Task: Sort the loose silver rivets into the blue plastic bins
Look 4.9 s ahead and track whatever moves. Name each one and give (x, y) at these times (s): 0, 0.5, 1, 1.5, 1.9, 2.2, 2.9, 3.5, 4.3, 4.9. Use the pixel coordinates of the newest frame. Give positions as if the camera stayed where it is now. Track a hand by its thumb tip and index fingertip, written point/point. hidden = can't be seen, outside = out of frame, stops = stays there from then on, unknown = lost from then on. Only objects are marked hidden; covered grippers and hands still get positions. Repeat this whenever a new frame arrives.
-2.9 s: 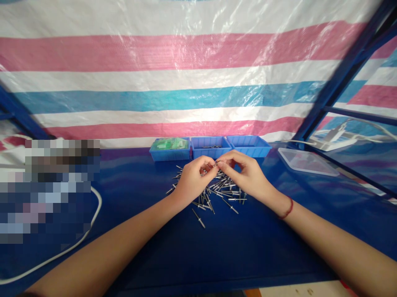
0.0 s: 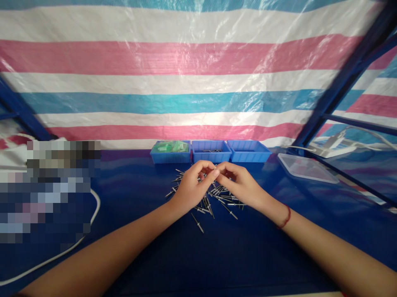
silver rivet: hidden hidden hidden hidden hidden hidden hidden (206, 171) (207, 172) (211, 153)
left hand: (216, 172)/(216, 171) (210, 168)/(212, 167) (213, 170)/(215, 172) (204, 171)/(210, 171) (215, 182)/(217, 182) (219, 178)/(215, 182) (220, 178)/(217, 179) (203, 176)/(204, 172) (201, 173)/(204, 173) (193, 170)/(197, 161)
right hand: (215, 175)/(214, 178) (217, 171)/(220, 170) (222, 174)/(226, 179) (220, 141)/(221, 144) (227, 160)/(226, 156) (225, 163)/(222, 160) (225, 164)/(221, 166) (206, 172)/(209, 183) (210, 175)/(208, 174) (214, 156)/(213, 158)

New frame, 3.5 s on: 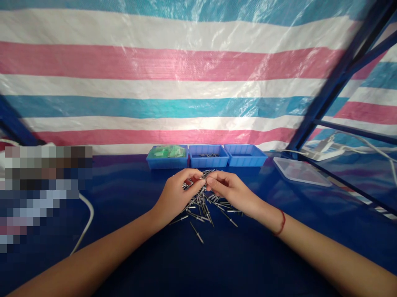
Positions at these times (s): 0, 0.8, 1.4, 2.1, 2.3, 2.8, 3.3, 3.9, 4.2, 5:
silver rivet: (205, 177) (206, 178) (210, 159) hidden hidden hidden hidden hidden hidden hidden
left hand: (202, 183)/(203, 179) (200, 180)/(203, 180) (192, 177)/(197, 167) (191, 188)/(198, 186) (192, 191)/(198, 193) (194, 190)/(199, 191) (194, 190)/(199, 192) (194, 188)/(199, 189) (197, 184)/(201, 178) (198, 178)/(199, 177)
right hand: (206, 180)/(209, 190) (210, 183)/(208, 181) (214, 162)/(213, 165) (215, 174)/(210, 177) (216, 180)/(211, 183) (212, 182)/(209, 183) (213, 184)/(207, 184) (212, 182)/(210, 185) (208, 173)/(206, 172) (200, 177)/(197, 181)

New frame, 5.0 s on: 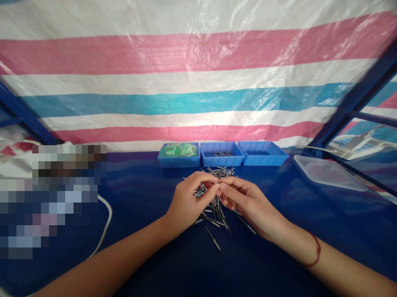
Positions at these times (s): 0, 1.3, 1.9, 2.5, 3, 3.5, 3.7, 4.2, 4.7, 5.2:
silver rivet: hidden hidden hidden (219, 187) (219, 186) (221, 163) (220, 150) hidden hidden hidden
left hand: (216, 186)/(217, 184) (203, 182)/(209, 181) (207, 186)/(213, 185) (219, 193)/(218, 194) (215, 189)/(215, 190) (206, 180)/(208, 175) (200, 179)/(205, 178) (205, 189)/(207, 191) (208, 186)/(208, 189) (211, 183)/(208, 184)
right hand: (219, 185)/(214, 188) (217, 152)/(219, 152) (227, 183)/(225, 186) (221, 189)/(222, 187) (223, 188)/(218, 187) (225, 166)/(222, 172) (223, 151)/(220, 153) (232, 173)/(228, 169) (234, 176)/(228, 173) (233, 178)/(227, 174)

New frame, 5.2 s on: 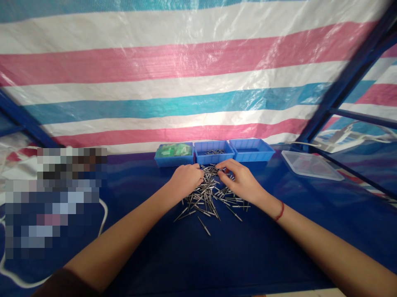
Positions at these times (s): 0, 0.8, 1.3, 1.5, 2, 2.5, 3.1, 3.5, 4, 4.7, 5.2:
left hand: (202, 178)/(200, 180) (208, 175)/(210, 176) (210, 173)/(212, 174) (209, 171)/(211, 172) (209, 172)/(211, 175) (200, 176)/(204, 177) (200, 178)/(203, 180) (203, 180)/(203, 182) (209, 172)/(210, 174) (213, 172)/(214, 172) (211, 172)/(214, 174)
right hand: (221, 173)/(216, 170) (213, 177)/(210, 178) (213, 175)/(210, 178) (214, 172)/(214, 174) (216, 174)/(216, 173) (213, 145)/(215, 145) (224, 168)/(222, 162) (221, 172)/(218, 166) (215, 178)/(212, 177) (214, 176)/(213, 180) (218, 173)/(219, 176)

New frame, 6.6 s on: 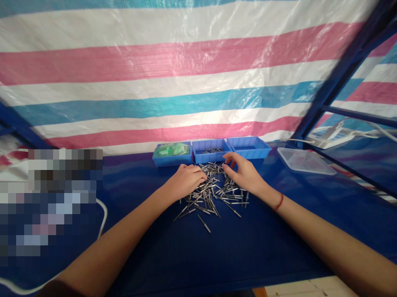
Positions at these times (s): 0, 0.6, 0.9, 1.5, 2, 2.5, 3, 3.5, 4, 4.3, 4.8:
left hand: (205, 179)/(207, 181) (207, 180)/(206, 182) (206, 181)/(205, 184) (213, 169)/(214, 170) (211, 169)/(213, 168) (210, 169)/(211, 173) (203, 179)/(207, 177) (206, 182)/(205, 182) (205, 171)/(206, 173) (210, 173)/(211, 172) (211, 170)/(212, 167)
right hand: (225, 166)/(223, 159) (223, 168)/(221, 161) (222, 170)/(219, 164) (213, 175)/(211, 177) (216, 170)/(217, 172) (219, 169)/(222, 175) (212, 145)/(214, 144) (217, 170)/(215, 170) (214, 173)/(212, 173) (213, 170)/(211, 171) (212, 169)/(210, 177)

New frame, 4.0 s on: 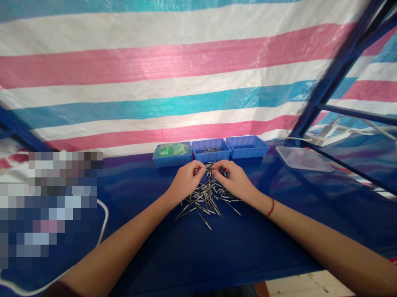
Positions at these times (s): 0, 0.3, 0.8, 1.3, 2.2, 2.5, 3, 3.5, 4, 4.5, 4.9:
silver rivet: hidden (210, 168) (212, 166) (211, 164) (219, 152) hidden hidden hidden hidden hidden hidden
left hand: (205, 170)/(206, 172) (210, 172)/(211, 171) (211, 168)/(212, 166) (208, 167)/(208, 166) (202, 166)/(206, 165) (199, 172)/(204, 171) (203, 177)/(209, 173) (210, 178)/(209, 177) (207, 176)/(207, 177) (211, 173)/(210, 173) (212, 175)/(214, 177)
right hand: (214, 171)/(212, 171) (213, 168)/(211, 170) (212, 167)/(211, 176) (215, 164)/(214, 171) (222, 154)/(223, 160) (215, 141)/(216, 145) (225, 160)/(223, 161) (222, 167)/(218, 168) (220, 169)/(217, 171) (215, 169)/(213, 176) (213, 170)/(213, 174)

